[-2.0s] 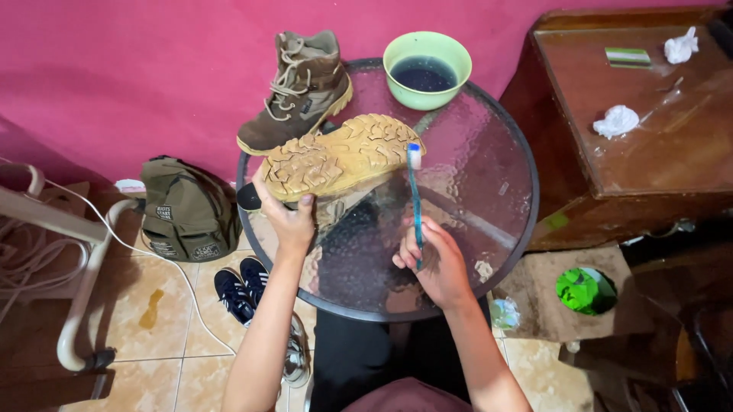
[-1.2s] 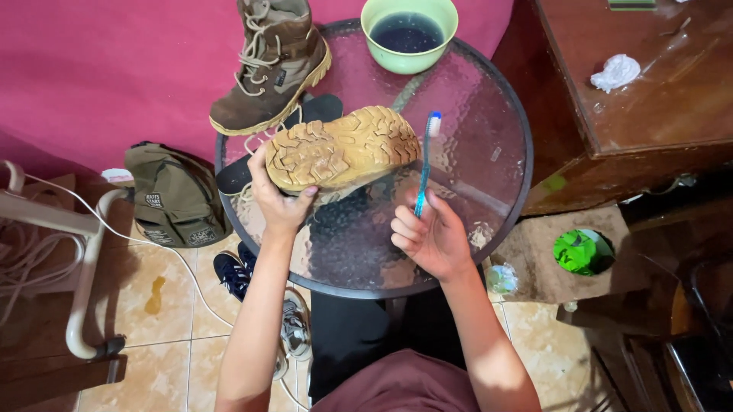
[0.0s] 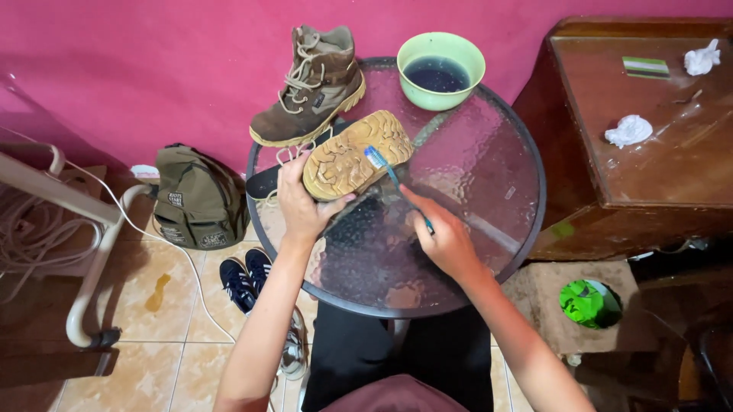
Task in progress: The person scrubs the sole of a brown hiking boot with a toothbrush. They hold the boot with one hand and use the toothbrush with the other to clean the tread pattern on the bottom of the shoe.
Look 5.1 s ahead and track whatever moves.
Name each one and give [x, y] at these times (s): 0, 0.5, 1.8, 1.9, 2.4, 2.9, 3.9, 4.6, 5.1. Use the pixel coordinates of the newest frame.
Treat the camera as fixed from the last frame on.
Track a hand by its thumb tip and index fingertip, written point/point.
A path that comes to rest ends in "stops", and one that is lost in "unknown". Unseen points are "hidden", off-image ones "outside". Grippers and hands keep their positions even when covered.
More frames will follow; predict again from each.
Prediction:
blue toothbrush: [400, 188] [400, 182] [389, 181] [407, 170] [397, 172] [413, 160] [434, 161] [416, 160] [386, 173]
left hand: [357, 195]/[306, 152] [356, 190]/[302, 149] [320, 141]/[294, 149] [319, 145]/[293, 152] [318, 169]/[307, 170] [317, 168]/[306, 172] [339, 164]/[305, 168] stops
right hand: [414, 216]/[403, 194] [415, 215]/[402, 190] [412, 213]/[393, 194] [424, 210]/[412, 187] [417, 212]/[402, 186] [421, 201]/[412, 164] [434, 203]/[431, 160] [428, 207]/[418, 168] [406, 213]/[391, 183]

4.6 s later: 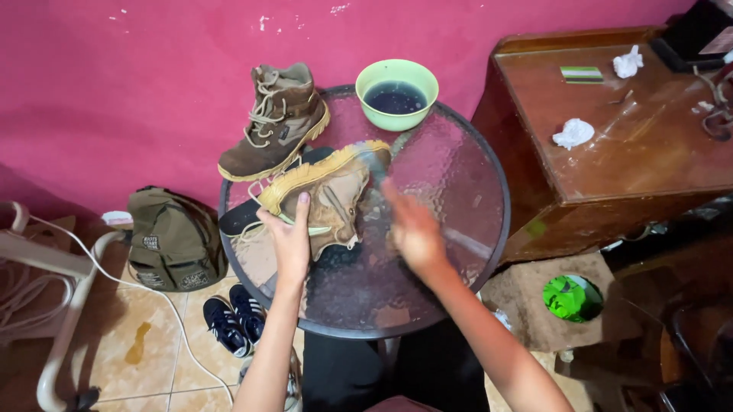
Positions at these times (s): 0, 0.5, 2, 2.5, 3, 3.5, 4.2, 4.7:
blue toothbrush: [383, 180] [354, 196] [343, 195] [339, 207] [373, 212] [376, 208] [400, 189] [398, 180]
left hand: [306, 193]/[276, 201] [309, 191]/[274, 198] [322, 197]/[277, 193] [328, 203]/[285, 196] [330, 223]/[267, 193] [334, 238]/[298, 193] [342, 233]/[297, 191] [330, 231]/[287, 192]
right hand: [401, 223]/[385, 187] [378, 231]/[360, 205] [357, 228]/[343, 199] [349, 240]/[339, 224] [387, 246]/[378, 221] [387, 234]/[376, 211] [410, 212]/[402, 192] [408, 202]/[396, 177]

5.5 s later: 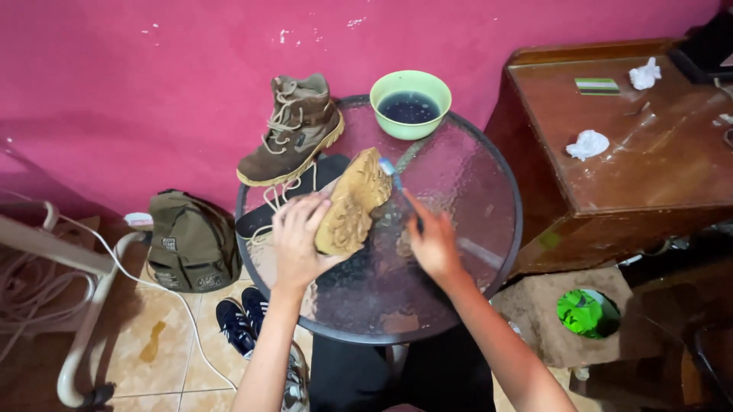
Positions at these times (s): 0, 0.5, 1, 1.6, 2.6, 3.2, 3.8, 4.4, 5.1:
brown hiking boot with tan sole: [352, 203] [340, 198] [334, 194] [336, 182] [327, 182] [328, 182] [328, 186] stops
blue toothbrush: [402, 192] [401, 199] [390, 208] [393, 203] [381, 211] [381, 218] [358, 242] [360, 245] [346, 252]
left hand: [357, 244]/[332, 200] [356, 250]/[347, 211] [346, 243]/[352, 213] [328, 233]/[348, 214] [327, 232]/[318, 196] [329, 230]/[318, 204] [319, 237]/[319, 211] [330, 237]/[314, 209] [333, 235]/[310, 206]
right hand: [414, 220]/[403, 191] [412, 228]/[402, 203] [408, 236]/[400, 219] [411, 232]/[400, 215] [398, 240]/[393, 223] [403, 242]/[390, 224] [378, 270]/[364, 251] [380, 269]/[365, 253] [372, 266]/[354, 254]

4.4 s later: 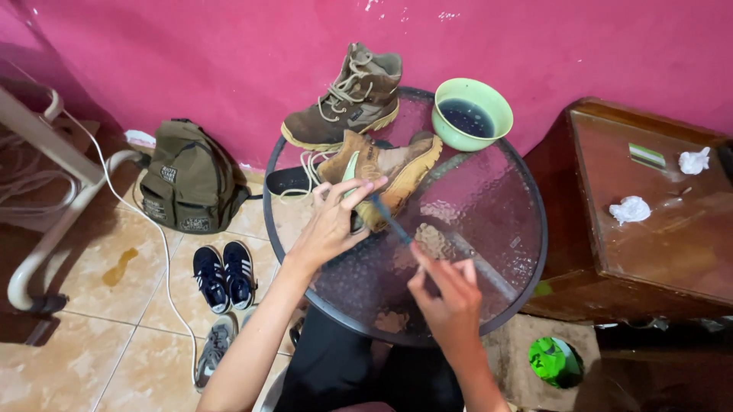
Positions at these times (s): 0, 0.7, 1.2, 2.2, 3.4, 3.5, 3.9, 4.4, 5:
brown hiking boot with tan sole: [384, 172] [383, 173] [382, 175] [399, 165] [414, 185] [413, 185] [414, 185] [410, 182] [409, 182]
blue toothbrush: [405, 238] [392, 241] [394, 243] [486, 199] [437, 214] [466, 205] [450, 218] [463, 213] [408, 229]
left hand: [366, 219]/[371, 188] [369, 218]/[366, 183] [369, 224]/[369, 186] [363, 211]/[329, 160] [386, 213]/[362, 159] [388, 214]/[362, 159] [388, 213]/[360, 156] [389, 211]/[346, 147] [392, 214]/[355, 153]
right hand: [417, 267]/[412, 247] [413, 263]/[402, 246] [414, 271]/[405, 252] [486, 229]/[490, 208] [442, 245]/[441, 226] [464, 233]/[465, 213] [447, 248]/[450, 229] [462, 239]/[466, 225] [413, 262]/[412, 240]

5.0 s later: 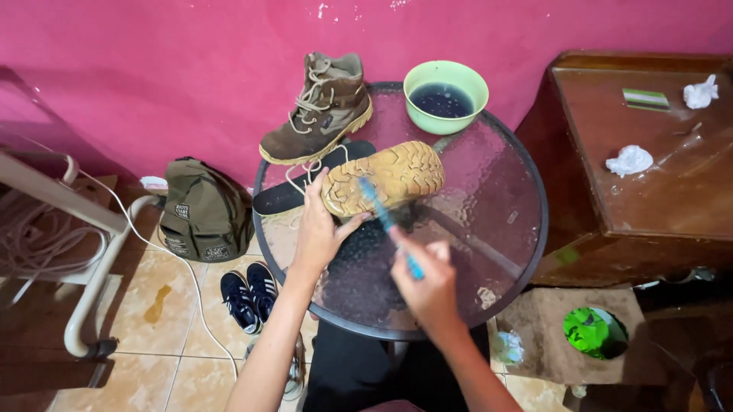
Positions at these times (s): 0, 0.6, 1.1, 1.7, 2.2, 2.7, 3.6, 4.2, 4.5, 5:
blue toothbrush: [389, 227] [363, 229] [377, 213] [369, 242] [387, 220] [394, 235] [386, 246] [375, 247] [388, 238] [446, 208]
left hand: [371, 215]/[323, 163] [367, 218]/[324, 167] [367, 217]/[325, 166] [368, 223]/[329, 171] [368, 223]/[331, 172] [370, 222]/[329, 172] [367, 221]/[328, 173] [367, 222]/[330, 171] [369, 220]/[329, 172] [373, 217]/[350, 182]
right hand: [402, 258]/[394, 237] [376, 257]/[362, 236] [388, 241]/[377, 221] [381, 266]/[374, 246] [404, 248]/[393, 224] [404, 265]/[403, 242] [396, 278]/[392, 253] [388, 274]/[379, 254] [397, 268]/[394, 245] [445, 234]/[446, 215]

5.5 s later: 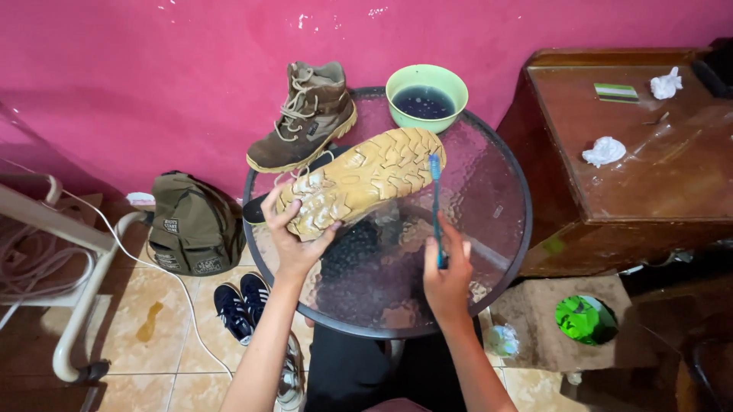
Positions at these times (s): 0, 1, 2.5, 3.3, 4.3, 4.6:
blue toothbrush: [438, 211] [425, 213] [419, 214] [420, 217] [416, 226] [414, 234]
left hand: [339, 220]/[296, 202] [351, 214]/[317, 191] [348, 209]/[314, 184] [347, 211]/[312, 187] [350, 214]/[316, 190] [350, 215]/[316, 192]
right hand: [431, 239]/[439, 215] [431, 238]/[427, 220] [422, 238]/[420, 219] [425, 241]/[420, 221] [420, 249]/[416, 233] [420, 261]/[416, 241]

